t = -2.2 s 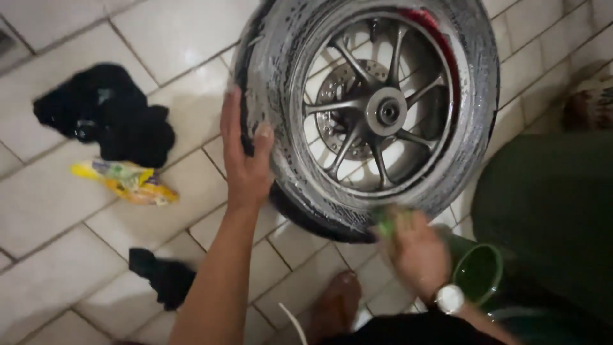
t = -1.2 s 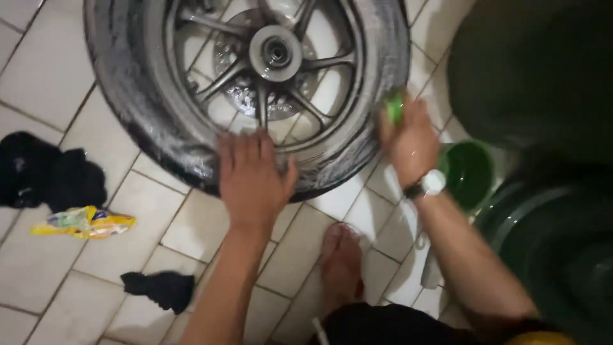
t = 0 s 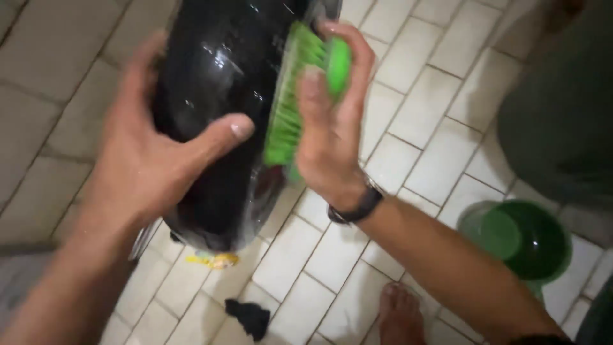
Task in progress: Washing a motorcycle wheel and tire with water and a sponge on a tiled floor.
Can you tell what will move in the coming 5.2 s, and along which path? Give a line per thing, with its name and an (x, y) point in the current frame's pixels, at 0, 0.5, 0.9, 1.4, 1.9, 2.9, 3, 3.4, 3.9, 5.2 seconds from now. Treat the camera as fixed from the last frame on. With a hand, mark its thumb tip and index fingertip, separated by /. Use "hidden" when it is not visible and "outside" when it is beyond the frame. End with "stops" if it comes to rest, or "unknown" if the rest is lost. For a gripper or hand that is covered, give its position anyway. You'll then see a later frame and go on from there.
motorcycle wheel with black tire: (239, 105) (191, 83) (213, 80) (201, 110) (214, 117) (213, 112) (206, 109) (216, 104) (201, 112) (201, 129)
green scrub brush: (303, 92) (158, 41) (117, 78) outside (133, 39) (134, 124) (157, 145) (218, 203) (298, 157) (112, 149)
left hand: (238, 125)/(193, 54) (169, 145)/(42, 58) (135, 106)/(30, 28) (123, 120)/(16, 74) (153, 151)/(29, 78) (53, 108)/(23, 69) (82, 112)/(22, 68) (46, 97)/(36, 58) (39, 91)/(23, 50) (15, 143)/(47, 121)
right hand: (311, 77)/(329, 35) (163, 49)/(152, 2) (116, 63)/outside outside (138, 33)/outside (143, 144)/(145, 98) (188, 7)/(206, 9) (223, 218)/(217, 182) (296, 151)/(296, 136) (106, 184)/(93, 147)

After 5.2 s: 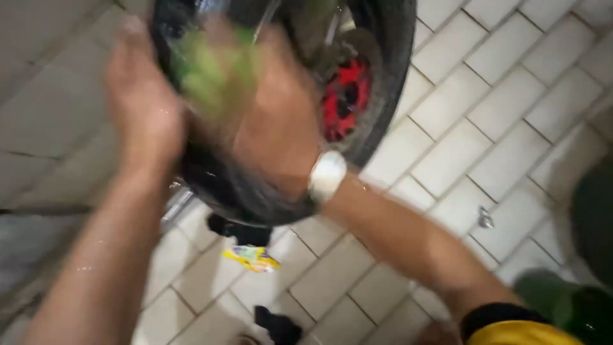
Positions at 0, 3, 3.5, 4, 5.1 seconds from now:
motorcycle wheel with black tire: (292, 81) hidden (329, 61) (311, 59) (327, 76)
green scrub brush: (216, 69) (366, 155) (310, 180) (297, 169) (264, 142)
right hand: (199, 102)/(202, 60) (357, 177)/(363, 152) (315, 199)/(324, 174) unknown

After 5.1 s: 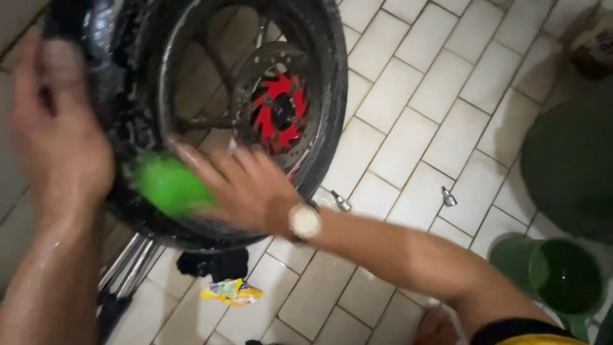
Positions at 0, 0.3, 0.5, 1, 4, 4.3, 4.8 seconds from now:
motorcycle wheel with black tire: (225, 103) (199, 105) (197, 96) (219, 99) (190, 139) (209, 133) (206, 123)
green scrub brush: (170, 185) (267, 170) (317, 162) hidden hidden (316, 190) (267, 103)
left hand: (83, 61)/(40, 40) (83, 84)/(19, 68) (92, 83)/(6, 38) (78, 73)/(72, 76) outside/(12, 85) (81, 102)/(16, 60) (87, 107)/(48, 81)

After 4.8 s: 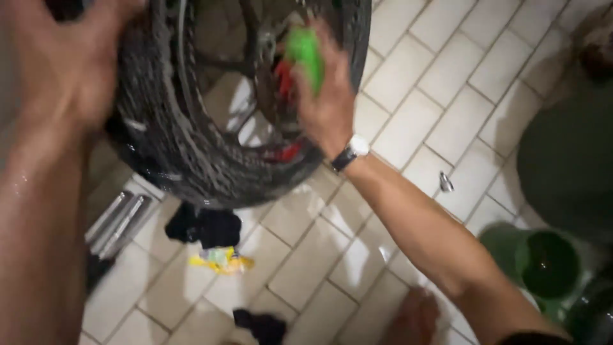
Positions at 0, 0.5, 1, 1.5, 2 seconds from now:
motorcycle wheel with black tire: (244, 62) (250, 62) (259, 59) (238, 14) hidden
green scrub brush: (304, 56) (337, 53) (299, 82) (317, 116) (330, 140)
left hand: (138, 18)/outside (131, 16)/outside (157, 22)/outside outside unknown
right hand: (305, 74)/(323, 38) (319, 79)/(339, 37) (297, 91)/(314, 48) unknown

